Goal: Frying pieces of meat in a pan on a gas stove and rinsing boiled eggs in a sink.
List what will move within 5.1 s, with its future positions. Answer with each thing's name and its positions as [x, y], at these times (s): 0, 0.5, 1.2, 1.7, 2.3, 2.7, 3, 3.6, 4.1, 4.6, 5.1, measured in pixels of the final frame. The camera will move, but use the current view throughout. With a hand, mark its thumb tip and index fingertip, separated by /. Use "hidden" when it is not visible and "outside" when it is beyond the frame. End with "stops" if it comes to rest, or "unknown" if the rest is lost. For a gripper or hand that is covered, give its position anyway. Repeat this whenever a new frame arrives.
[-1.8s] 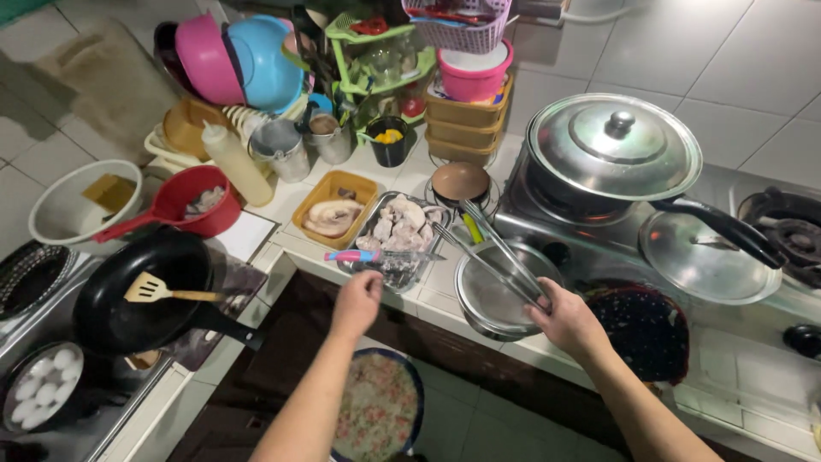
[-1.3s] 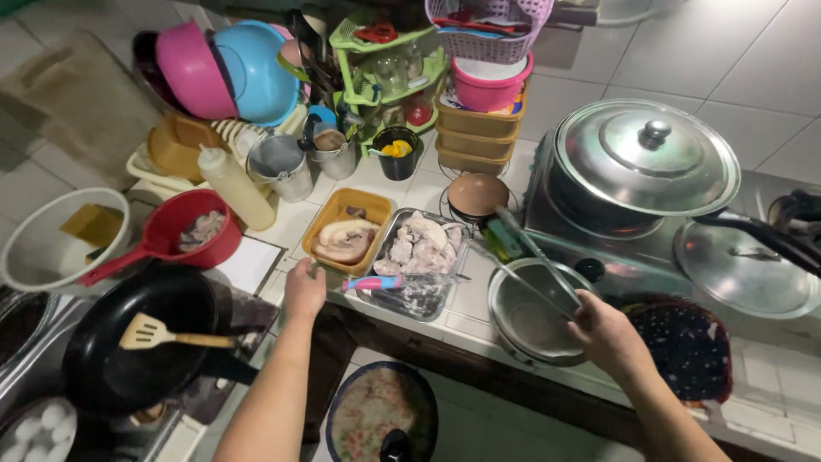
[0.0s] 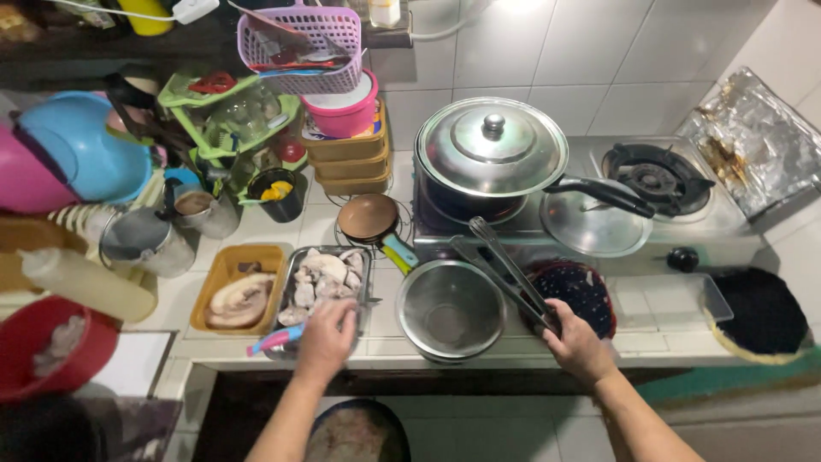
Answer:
metal kitchen tongs: [511, 277] [516, 291] [528, 288] [520, 287] [531, 291] [523, 288] [512, 294] [520, 286] stops
left hand: [349, 310]/[353, 300] [399, 371]/[392, 342] [398, 370]/[393, 345] [393, 368]/[392, 344] [389, 378]/[390, 345] [390, 369]/[390, 338] [390, 364]/[389, 335] [399, 364]/[386, 334] [394, 369]/[390, 339] stops
right hand: [543, 330]/[546, 301] [545, 336]/[550, 316] [552, 330]/[557, 315] [544, 331]/[550, 316] [548, 337]/[552, 323] [548, 333]/[553, 313] [542, 337]/[547, 315] [546, 328]/[546, 318] [546, 328]/[544, 316] [542, 329]/[541, 317] [544, 326]/[548, 319]

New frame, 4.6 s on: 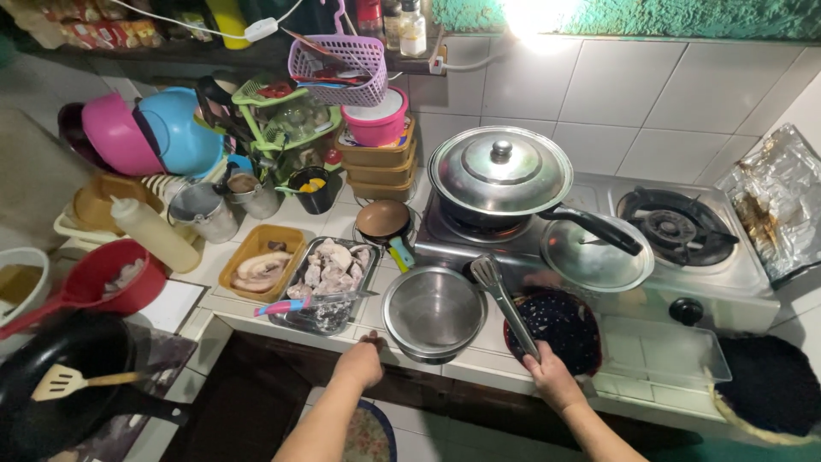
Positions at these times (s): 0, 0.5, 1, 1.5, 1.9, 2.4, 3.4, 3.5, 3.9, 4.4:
round stainless steel bowl: [434, 312] [434, 312] [434, 312] [430, 314] [408, 315] stops
left hand: [371, 365]/[379, 342] [374, 364]/[380, 346] [376, 362]/[383, 345] [396, 328]/[394, 341] [375, 336]/[372, 344] [368, 379]/[364, 349] [360, 366]/[364, 349] [360, 366]/[364, 351] [365, 367]/[367, 351] [369, 378]/[366, 352]

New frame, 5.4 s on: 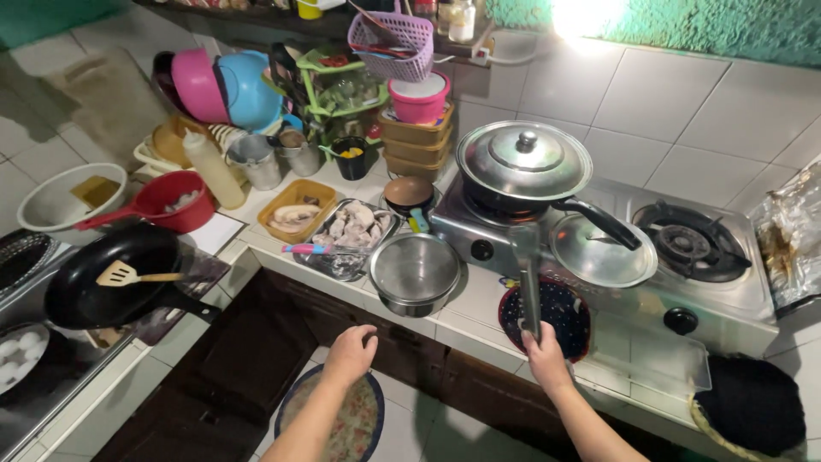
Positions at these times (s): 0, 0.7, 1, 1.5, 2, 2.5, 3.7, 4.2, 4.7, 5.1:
metal kitchen tongs: [529, 285] [503, 358] [490, 366] [502, 334] [499, 296] [486, 294] [412, 273] stops
left hand: [374, 338]/[372, 329] [322, 390]/[324, 377] [318, 401]/[321, 387] [338, 387]/[339, 373] [363, 368]/[359, 356] [367, 365]/[359, 354] [283, 361]/[286, 352] [301, 350]/[300, 342] [307, 345]/[305, 338] [270, 359]/[271, 350]
right hand: [524, 331]/[530, 324] [488, 408]/[492, 410] [477, 421]/[484, 411] [499, 390]/[503, 378] [510, 349]/[518, 330] [500, 337]/[505, 311] [481, 272]/[479, 267] [467, 259]/[468, 253] [471, 267]/[469, 259] [421, 233]/[416, 234]

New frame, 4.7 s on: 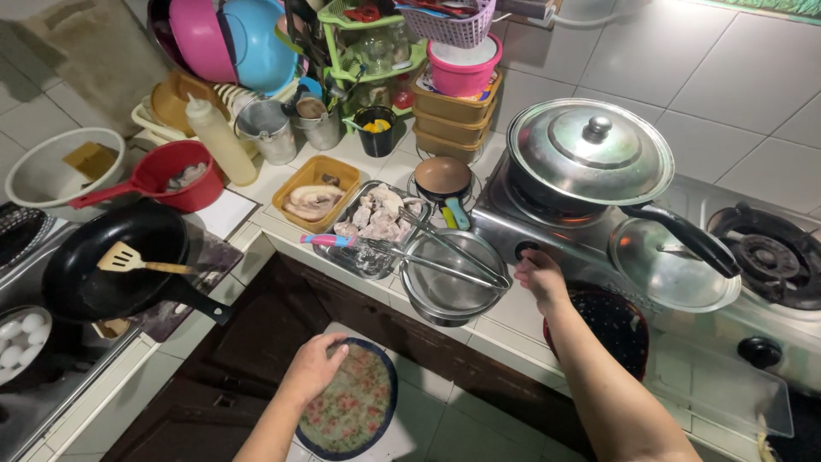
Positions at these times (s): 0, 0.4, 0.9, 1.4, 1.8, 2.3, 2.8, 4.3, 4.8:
small black saucepan of white eggs: [18, 343] [18, 343] [18, 343] [18, 343] [18, 343] [16, 372] outside outside outside
left hand: [346, 348]/[343, 337] [306, 363]/[306, 351] [111, 439]/[119, 427] outside/[10, 459] outside [100, 384]/[118, 383] [58, 413]/[67, 428] outside outside
right hand: [526, 263]/[522, 253] [485, 232]/[478, 232] [243, 317]/[238, 315] [33, 412]/[27, 402] [18, 403]/[25, 383] outside outside outside outside

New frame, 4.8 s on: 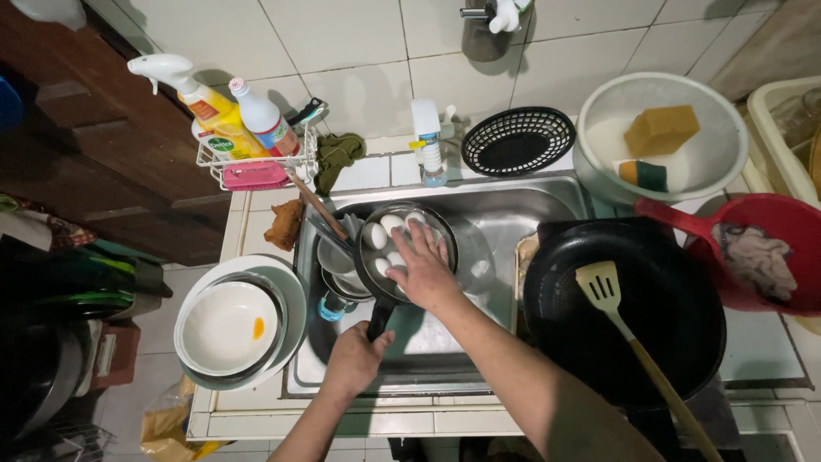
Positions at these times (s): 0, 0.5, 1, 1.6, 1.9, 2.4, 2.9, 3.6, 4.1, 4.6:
small black saucepan of white eggs: [404, 253] [386, 243] [373, 237] [375, 236] [380, 231] [401, 247] [452, 263] [444, 247] [445, 250] [438, 247]
small white faucet handle: [450, 115] [450, 115] [450, 115] [450, 115] [450, 115] [450, 115] [451, 118] [457, 141] stops
left hand: [392, 334]/[378, 338] [369, 327]/[352, 330] [352, 323]/[332, 329] [341, 322]/[324, 325] [330, 319]/[327, 325] [376, 327]/[359, 324] [445, 328]/[435, 342] [457, 302]/[455, 320] [445, 323]/[432, 315] [399, 337]/[387, 329]
right hand: [388, 272]/[394, 231] [369, 265]/[381, 218] [359, 253]/[371, 206] [384, 252]/[385, 204] [387, 245]/[398, 203] [404, 253]/[394, 226] [446, 139]/[446, 102] [442, 221]/[434, 224] [449, 224]/[446, 228] [446, 200]/[452, 208]

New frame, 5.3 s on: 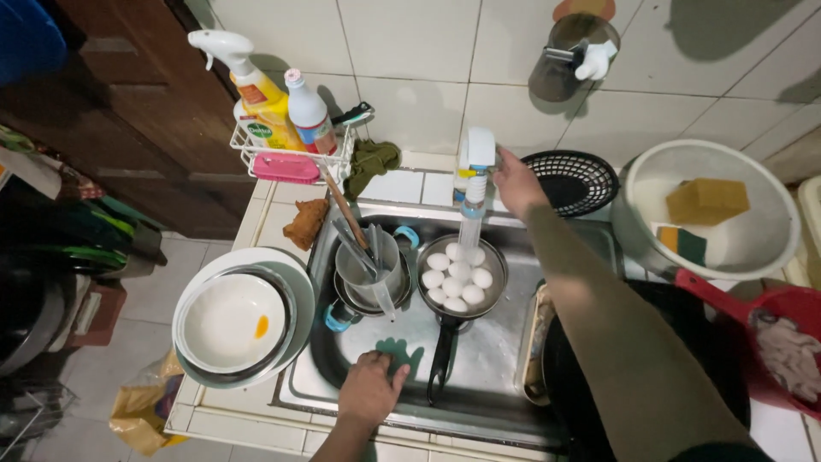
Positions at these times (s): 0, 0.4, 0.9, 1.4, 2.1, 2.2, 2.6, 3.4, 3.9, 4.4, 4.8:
left hand: [406, 370]/[389, 363] [405, 371]/[387, 362] [434, 318]/[431, 300] [480, 225]/[453, 183] [421, 259]/[411, 229] [404, 272]/[395, 242] [391, 284]/[384, 259] [425, 365]/[418, 369] [421, 370]/[404, 367] [414, 369]/[396, 363] [413, 376]/[398, 366]

